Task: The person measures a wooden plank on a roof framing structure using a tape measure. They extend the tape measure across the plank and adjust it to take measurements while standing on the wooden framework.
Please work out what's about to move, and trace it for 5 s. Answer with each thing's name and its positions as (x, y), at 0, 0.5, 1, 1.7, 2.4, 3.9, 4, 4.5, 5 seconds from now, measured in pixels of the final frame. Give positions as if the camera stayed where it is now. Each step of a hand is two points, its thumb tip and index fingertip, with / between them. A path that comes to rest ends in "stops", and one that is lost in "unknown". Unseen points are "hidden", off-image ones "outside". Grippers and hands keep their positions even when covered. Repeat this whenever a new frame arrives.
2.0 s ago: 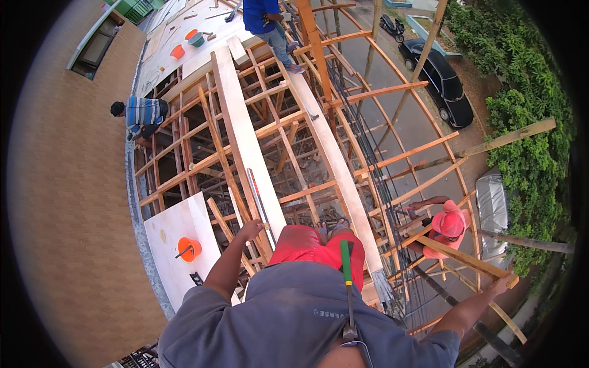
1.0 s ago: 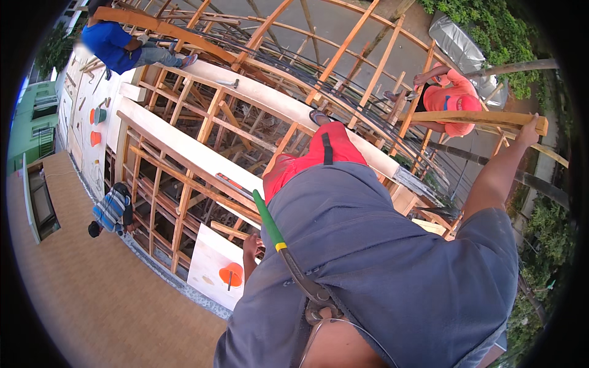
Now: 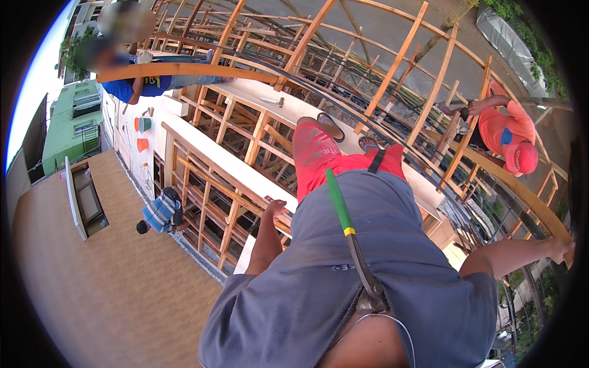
left hand: (288, 197)/(289, 197) (257, 112)/(257, 110) (98, 96)/(101, 85) (108, 68)/(104, 79) stops

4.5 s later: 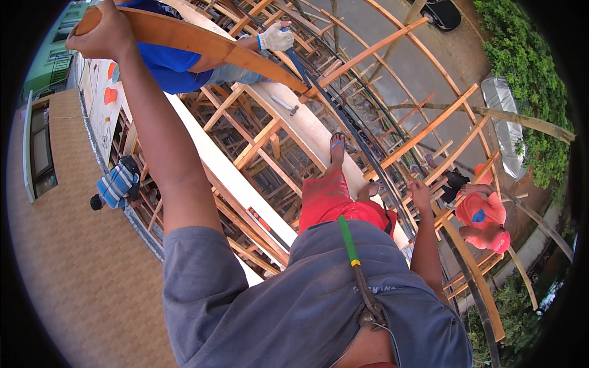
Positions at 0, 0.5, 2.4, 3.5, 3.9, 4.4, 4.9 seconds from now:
left hand: (109, 0)/(81, 28) (106, 3)/(79, 30) (86, 13)/(65, 37) (90, 11)/(68, 32) (87, 17)/(68, 39) (88, 16)/(69, 39) (99, 6)/(75, 31)
right hand: (412, 183)/(410, 183) (405, 183)/(402, 181) (386, 208)/(384, 210) (382, 194)/(380, 196) (368, 190)/(369, 192) (363, 191)/(362, 192) (376, 186)/(375, 189)

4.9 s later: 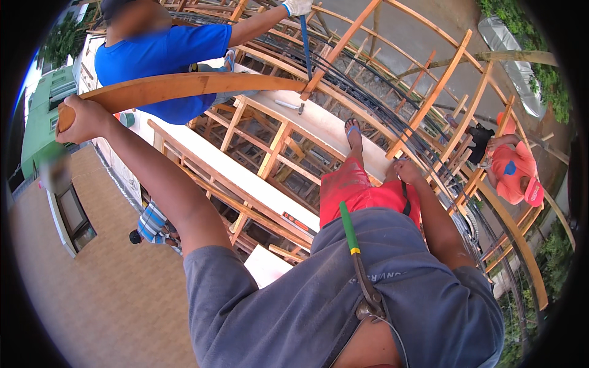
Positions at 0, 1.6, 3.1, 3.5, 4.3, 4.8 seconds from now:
blue crowbar: (306, 44) hidden (301, 166) (426, 198) (466, 195) (461, 188)
right hand: (396, 166)/(397, 168) (362, 130)/(360, 128) (400, 179)/(398, 177) (392, 195)/(405, 174) (391, 193)/(395, 190) (404, 182)/(406, 180)

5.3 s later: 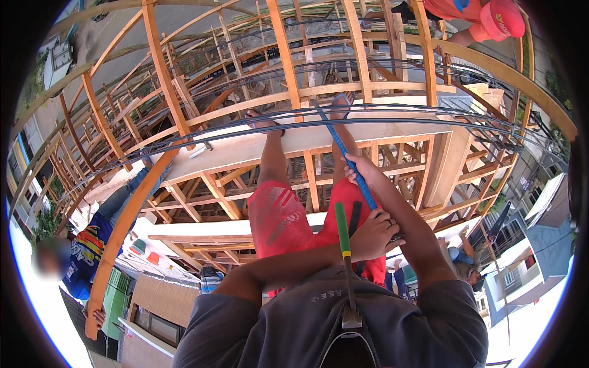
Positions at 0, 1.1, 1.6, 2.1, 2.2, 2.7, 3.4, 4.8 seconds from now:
blue crowbar: (354, 170) (372, 152) (384, 126) (371, 143) (364, 151) (380, 128) (375, 133) (372, 147)
left hand: (398, 244)/(396, 233) (364, 152)/(363, 148) (389, 130)/(386, 128) (378, 152)/(375, 152) (372, 158)/(371, 158) (380, 133)/(377, 132) (373, 141)/(370, 139) (373, 151)/(372, 151)
right hand: (346, 153)/(344, 160) (399, 190)/(400, 187) (443, 156)/(448, 155) (422, 194)/(428, 194) (410, 205)/(417, 205) (436, 164)/(442, 164) (423, 179)/(430, 180) (419, 193)/(425, 192)

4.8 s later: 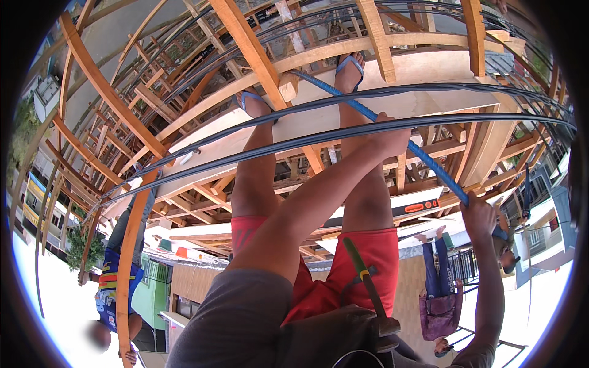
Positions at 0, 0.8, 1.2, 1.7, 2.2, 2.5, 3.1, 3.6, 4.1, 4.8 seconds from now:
blue crowbar: (398, 135) (396, 133) (399, 142) (405, 136) (391, 122) (385, 124) (380, 133) (387, 123) (380, 140) (383, 126)
left hand: (399, 143)/(398, 142) (399, 144)/(400, 138) (401, 153)/(399, 147) (409, 148)/(407, 142) (382, 115)/(381, 111) (379, 118)/(377, 112) (379, 134)/(378, 132) (383, 120)/(384, 114) (377, 139)/(377, 138) (372, 115)/(371, 112)
right hand: (461, 204)/(469, 204) (479, 227)/(488, 224) (479, 246)/(488, 243) (483, 241)/(495, 243) (492, 231)/(501, 228) (481, 242)/(493, 245) (459, 240)/(468, 241) (470, 223)/(481, 225) (435, 219)/(442, 220) (476, 218)/(490, 222)

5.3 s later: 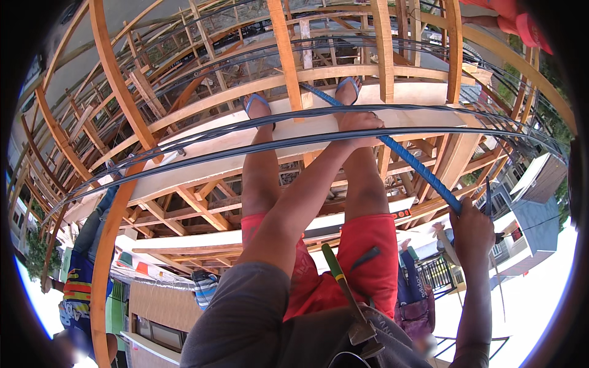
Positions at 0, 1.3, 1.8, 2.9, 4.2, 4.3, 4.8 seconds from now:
blue crowbar: (385, 139) (383, 140) (378, 140) (393, 138) (370, 198) (349, 194) (334, 176)
left hand: (382, 134)/(380, 127) (380, 138)/(380, 137) (378, 139)/(374, 139) (383, 134)/(378, 133) (317, 247)/(320, 240) (297, 258)/(298, 235) (278, 253)/(267, 225)
right hand: (455, 211)/(466, 215) (443, 208)/(453, 211) (435, 199)/(443, 199) (463, 201)/(471, 200) (348, 247)/(349, 257) (320, 233)/(320, 243) (289, 222)/(288, 235)

